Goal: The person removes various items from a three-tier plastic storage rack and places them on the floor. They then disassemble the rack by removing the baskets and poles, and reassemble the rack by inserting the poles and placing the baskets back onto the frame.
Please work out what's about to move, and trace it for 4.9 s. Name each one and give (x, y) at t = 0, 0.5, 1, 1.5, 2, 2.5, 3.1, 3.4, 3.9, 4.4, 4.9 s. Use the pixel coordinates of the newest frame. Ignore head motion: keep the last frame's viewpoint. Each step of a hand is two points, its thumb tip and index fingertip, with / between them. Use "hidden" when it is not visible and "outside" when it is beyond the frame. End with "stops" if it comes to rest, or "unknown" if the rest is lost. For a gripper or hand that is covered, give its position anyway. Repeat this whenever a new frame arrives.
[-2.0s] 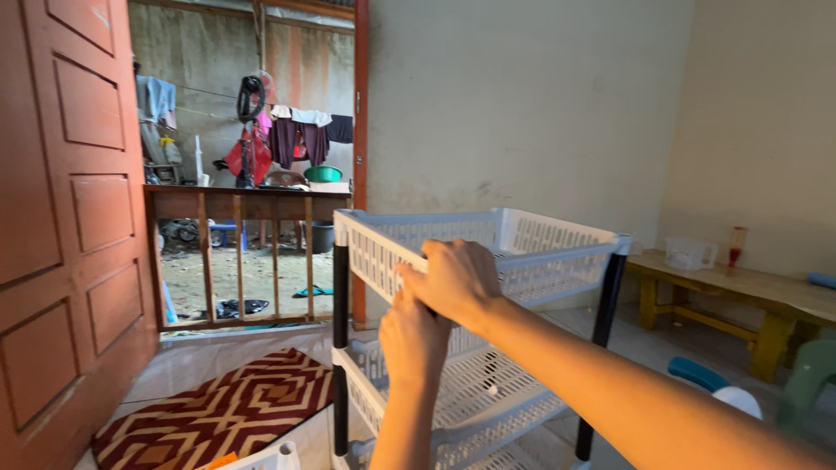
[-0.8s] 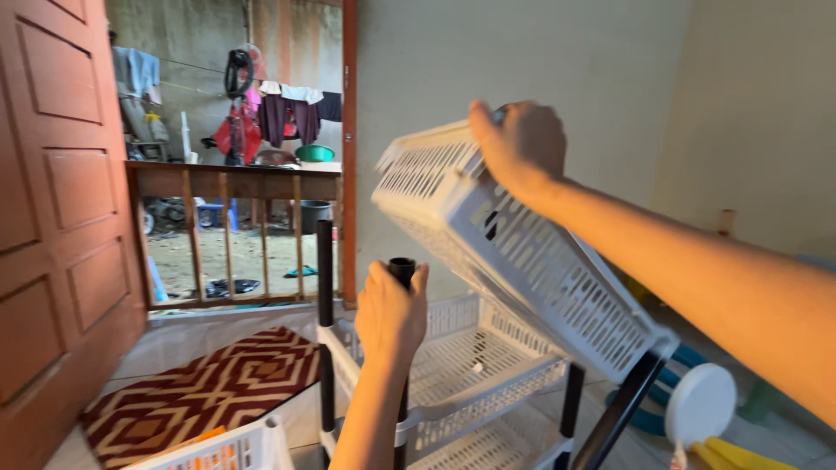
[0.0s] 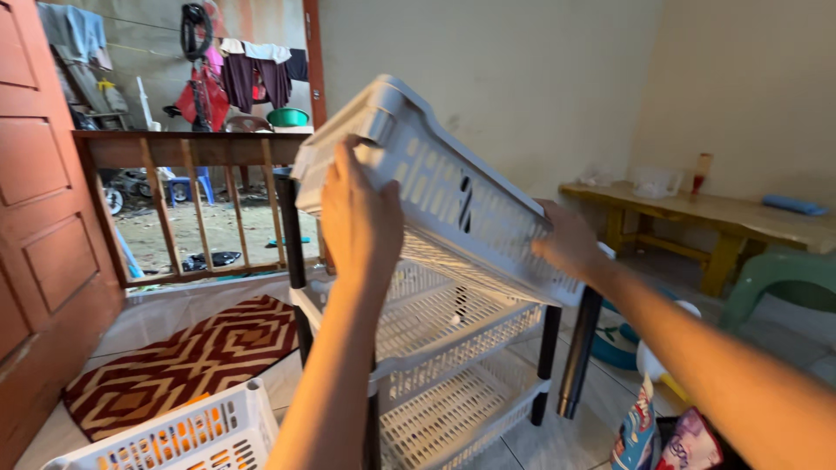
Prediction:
white plastic basket: (438, 209) (447, 188) (185, 89) (123, 317) (196, 409) (215, 452) (212, 418) (212, 423) (215, 412) (225, 423) outside
black plastic pole: (579, 352) (555, 333) (416, 338) outside outside outside outside outside outside outside outside
left hand: (391, 189)/(353, 139) (380, 149)/(299, 104) (91, 156)/(79, 159) outside/(39, 337) (4, 452)/(69, 462) (106, 465)/outside outside outside outside outside outside
right hand: (530, 239)/(524, 203) (525, 246)/(539, 217) (192, 238)/(175, 167) (226, 158)/(232, 157) (315, 303)/(315, 271) outside outside outside/(28, 467) outside/(84, 457) outside/(22, 435) outside

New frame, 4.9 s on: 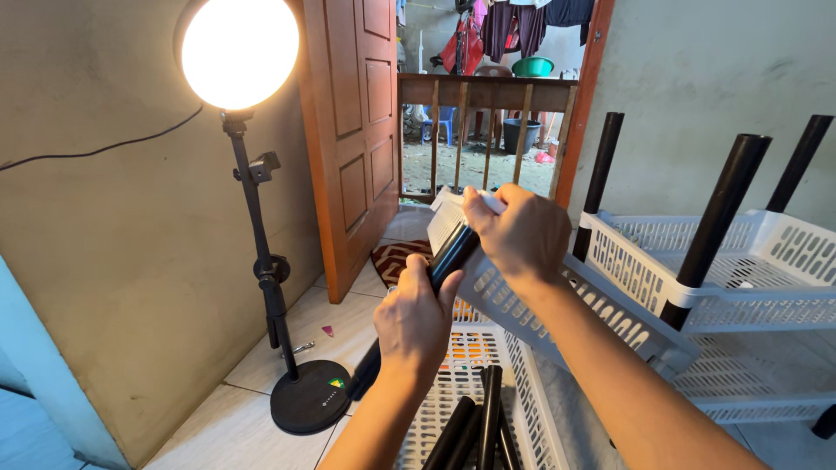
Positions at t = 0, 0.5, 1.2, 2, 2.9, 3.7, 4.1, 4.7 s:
white plastic basket: (555, 287) (524, 285) (463, 338) (475, 312) stops
two-tier white plastic rack: (718, 320) (718, 320) (718, 320) (718, 320) (718, 320) (718, 320) (718, 320) (733, 285)
black plastic pole: (411, 311) (406, 370) (380, 362) (485, 371) (539, 351) stops
black plastic pole: (721, 211) (721, 211) (721, 211) (721, 211) (767, 208) (722, 181) (513, 353) (513, 353)
black plastic pole: (602, 163) (602, 163) (602, 163) (602, 163) (602, 163) (602, 163) (602, 163) (631, 207)
black plastic pole: (799, 163) (799, 163) (799, 163) (799, 163) (799, 163) (799, 163) (799, 163) (688, 154)
left hand: (459, 270)/(424, 275) (401, 305)/(422, 352) (388, 387)/(375, 387) (488, 358)/(480, 342) (722, 304)/(699, 258) (625, 242)/(640, 244) (516, 275)/(516, 295) (613, 258)/(592, 238)
right hand: (462, 194)/(489, 215) (494, 208)/(505, 230) (387, 448)/(395, 415) (521, 318)/(527, 301) (724, 185)/(731, 206) (695, 147)/(685, 167) (575, 250)/(581, 230) (685, 259)/(706, 281)

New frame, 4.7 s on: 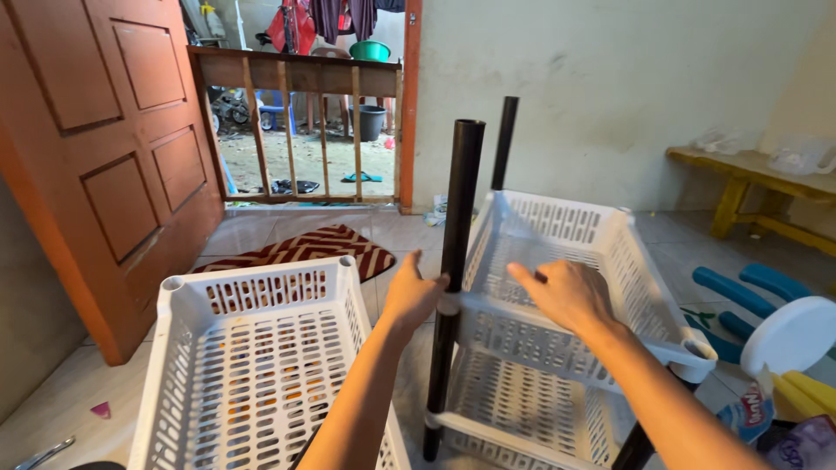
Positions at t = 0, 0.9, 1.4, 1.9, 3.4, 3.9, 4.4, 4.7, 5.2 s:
two-tier white plastic rack: (555, 326) (579, 350) (579, 350) (557, 324) (589, 328) (586, 319) (570, 316) (556, 314) (568, 318)
black plastic pole: (460, 206) (459, 190) hidden hidden hidden (338, 441) stops
black plastic pole: (504, 144) (500, 145) (500, 145) (453, 144) (495, 215) (519, 213) (528, 216) (561, 179) (356, 403)
left hand: (444, 273)/(422, 249) (408, 276)/(420, 261) (341, 285)/(346, 302) (430, 251)/(410, 253) (484, 311)/(472, 281) (510, 318)/(497, 285) (509, 317)/(503, 288) (505, 320)/(492, 293) (336, 332)/(342, 350)
right hand: (514, 267)/(537, 286) (432, 157)/(441, 187) (402, 271)/(411, 233) (484, 319)/(474, 256) (469, 251)/(471, 230) (486, 232)/(496, 249) (499, 233)/(502, 246) (529, 176)/(541, 198) (352, 380)/(342, 399)

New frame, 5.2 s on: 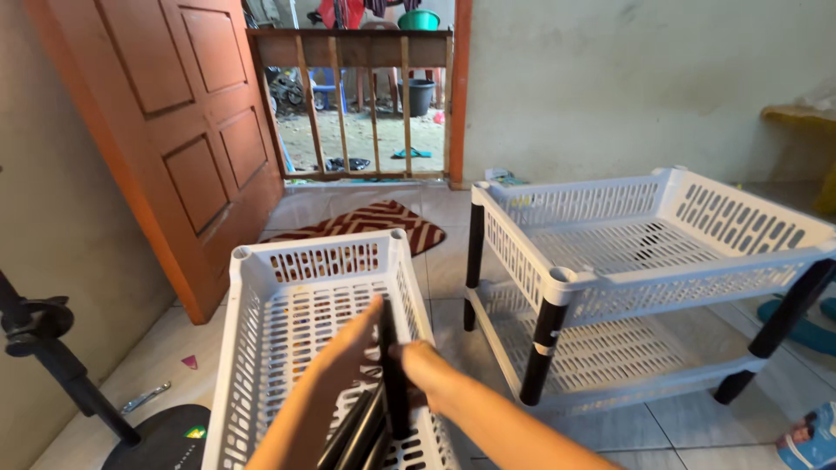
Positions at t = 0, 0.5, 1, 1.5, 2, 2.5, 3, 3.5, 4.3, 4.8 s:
two-tier white plastic rack: (627, 287) (627, 287) (648, 294) (646, 284) (639, 288) (648, 287) (617, 299) (588, 302) (589, 294) (643, 317)
black plastic pole: (393, 368) (282, 371) stops
left hand: (374, 300)/(378, 318) (523, 280)/(514, 264) (563, 320)/(546, 315) (564, 329)/(544, 307) (552, 325)/(532, 307) (552, 254)/(541, 246) (495, 269)/(471, 280) (572, 324)/(525, 288) (697, 292)/(645, 276) (539, 268)/(504, 266)
right hand: (390, 346)/(380, 364) (537, 253)/(543, 241) (535, 283)/(565, 282) (539, 283)/(565, 282) (565, 287)/(564, 260) (533, 238)/(535, 217) (594, 281)/(593, 256) (568, 277)/(579, 261) (721, 237)/(722, 292) (603, 244)/(592, 241)

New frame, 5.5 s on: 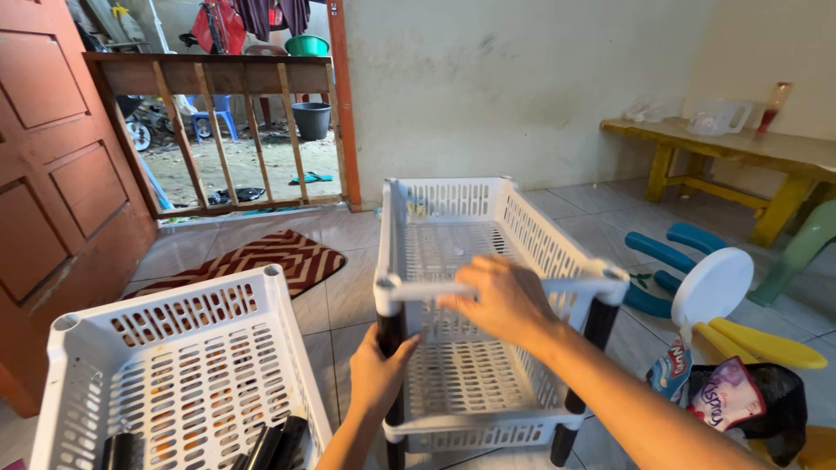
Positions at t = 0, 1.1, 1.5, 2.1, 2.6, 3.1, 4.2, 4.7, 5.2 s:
two-tier white plastic rack: (477, 313) (505, 263) (492, 277) (469, 261) (478, 263) (465, 241) (446, 245) (448, 262) (439, 281)
left hand: (414, 340)/(400, 333) (464, 318)/(445, 329) (444, 319)/(428, 325) (429, 326)/(419, 339) (424, 329)/(414, 341) (396, 281)/(383, 287) (500, 311)/(481, 293) (455, 348)/(437, 330) (411, 393)/(409, 380)
right hand: (441, 303)/(461, 286) (414, 242)/(422, 252) (396, 246)/(405, 253) (375, 272)/(390, 277) (374, 268)/(390, 273) (529, 236)/(540, 215) (485, 245)/(489, 251) (432, 257)/(436, 273) (549, 299)/(556, 299)

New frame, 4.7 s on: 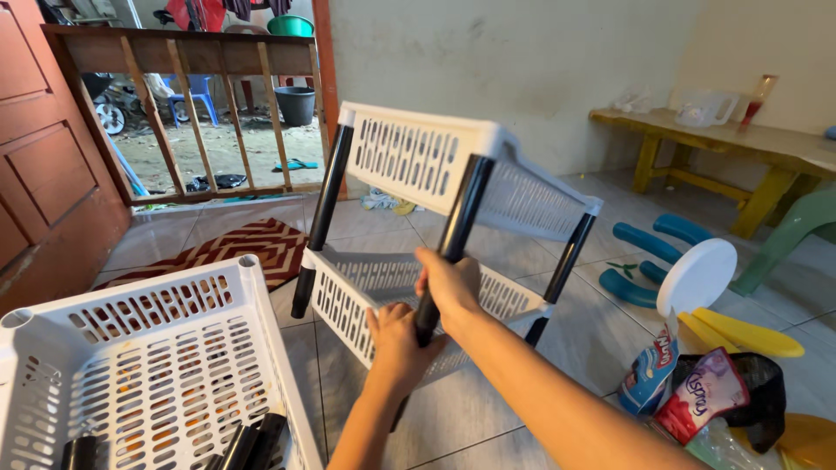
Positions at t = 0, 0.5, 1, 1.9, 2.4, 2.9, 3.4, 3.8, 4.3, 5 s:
two-tier white plastic rack: (438, 248) (429, 268) (428, 271) (407, 255) (447, 278) (450, 292) (426, 274) (445, 251) (435, 250) (447, 252)
left hand: (444, 338)/(426, 318) (400, 383)/(397, 369) (348, 387)/(345, 383) (329, 322)/(265, 303) (464, 391)/(442, 342) (470, 429)/(445, 374) (546, 385)/(508, 338) (542, 335)/(522, 325) (533, 347)/(513, 334) (527, 354)/(510, 326)
right hand: (420, 243)/(425, 260) (542, 285)/(549, 286) (561, 260)/(585, 250) (475, 302)/(477, 287) (473, 358)/(487, 349) (567, 394)/(588, 404) (543, 299)/(550, 311) (528, 253)/(534, 263) (511, 251)/(523, 258) (509, 243)/(517, 254)

